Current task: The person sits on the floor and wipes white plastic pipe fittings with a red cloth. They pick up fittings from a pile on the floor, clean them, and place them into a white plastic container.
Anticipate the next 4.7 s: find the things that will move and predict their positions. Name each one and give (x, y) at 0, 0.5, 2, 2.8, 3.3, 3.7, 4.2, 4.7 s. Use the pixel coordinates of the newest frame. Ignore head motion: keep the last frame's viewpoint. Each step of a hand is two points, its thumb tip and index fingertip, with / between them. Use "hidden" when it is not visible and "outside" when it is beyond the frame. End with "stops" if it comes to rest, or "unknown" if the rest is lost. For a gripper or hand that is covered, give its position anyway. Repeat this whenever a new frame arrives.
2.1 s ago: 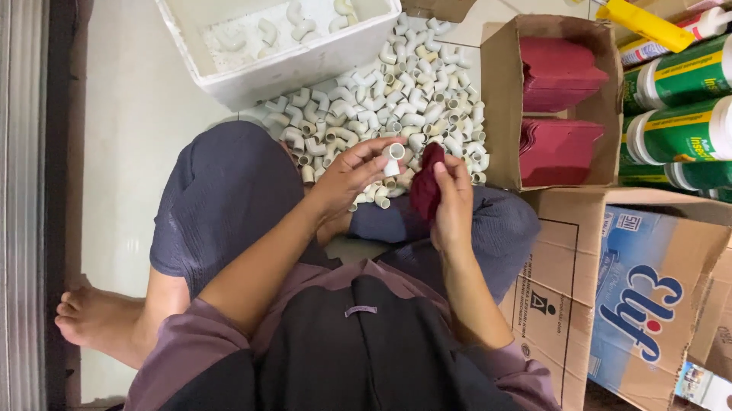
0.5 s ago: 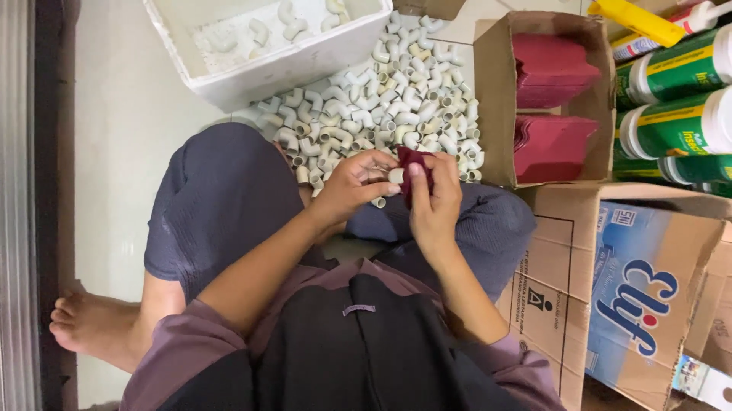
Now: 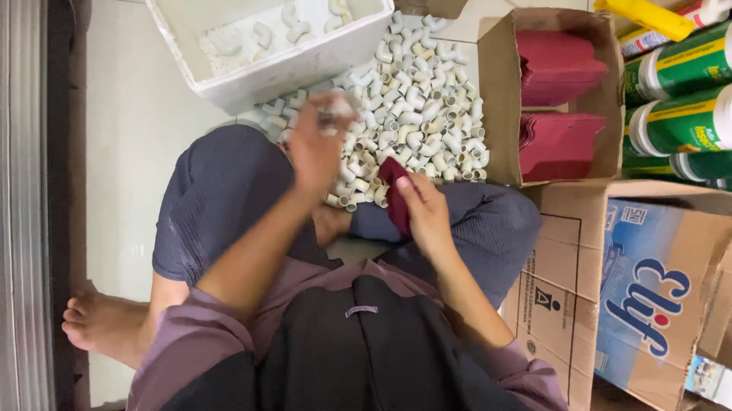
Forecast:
dark red cloth: (396, 192) (444, 187) (418, 190) (419, 188) (413, 171) (395, 179) (409, 205) (434, 186)
white plastic elbow fitting: hidden hidden (397, 177) (390, 157) (391, 172) (385, 161) (342, 91) hidden
left hand: (350, 119)/(333, 100) (348, 137)/(356, 129) (401, 186)/(400, 166) (387, 157)/(391, 155) (394, 181)/(395, 159) (384, 167)/(390, 149) (328, 95)/(328, 71) (372, 119)/(371, 114)
right hand: (399, 184)/(392, 180) (437, 188)/(448, 168) (405, 171)/(404, 174) (412, 174)/(417, 170) (407, 168)/(414, 145) (392, 186)/(395, 168) (406, 180)/(387, 176) (433, 184)/(431, 167)

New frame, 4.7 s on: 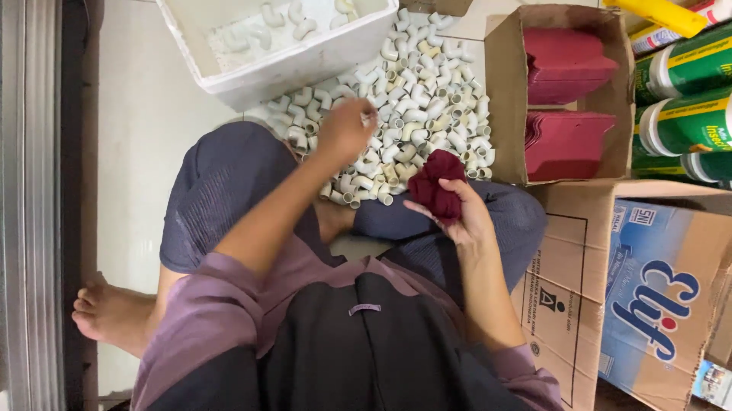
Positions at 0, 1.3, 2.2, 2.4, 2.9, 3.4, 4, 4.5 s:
dark red cloth: (438, 184) (408, 196) (409, 169) (418, 175) (400, 181) (442, 180) (440, 181) (442, 173)
white plastic elbow fitting: hidden (399, 161) (390, 171) (399, 163) (330, 92) hidden hidden hidden
left hand: (378, 117)/(376, 112) (393, 148)/(398, 146) (394, 151)/(404, 157) (397, 154)/(405, 157) (315, 71)/(318, 83) (349, 90)/(350, 79) (389, 139)/(386, 131) (416, 151)/(412, 144)
right hand: (437, 182)/(436, 165) (406, 163)/(391, 168) (401, 163)/(406, 155) (424, 151)/(420, 156) (405, 175)/(401, 161) (450, 170)/(438, 155) (443, 170)/(440, 158) (459, 160)/(451, 151)

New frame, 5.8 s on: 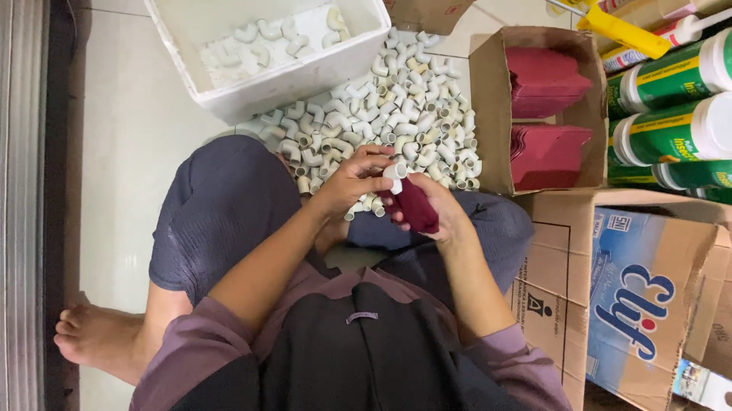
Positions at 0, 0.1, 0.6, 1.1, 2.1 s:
dark red cloth: (416, 205) (415, 208) (403, 178) (395, 171) (443, 175)
white plastic elbow fitting: (396, 175) (397, 177) (383, 153) (382, 175) (203, 47)
left hand: (394, 185)/(395, 165) (395, 182)/(400, 161) (387, 164)/(387, 158) (374, 163)/(392, 172) (337, 138)/(335, 125)
right hand: (404, 171)/(385, 188) (405, 172)/(383, 189) (391, 173)/(405, 173) (402, 166)/(395, 158) (459, 163)/(442, 160)

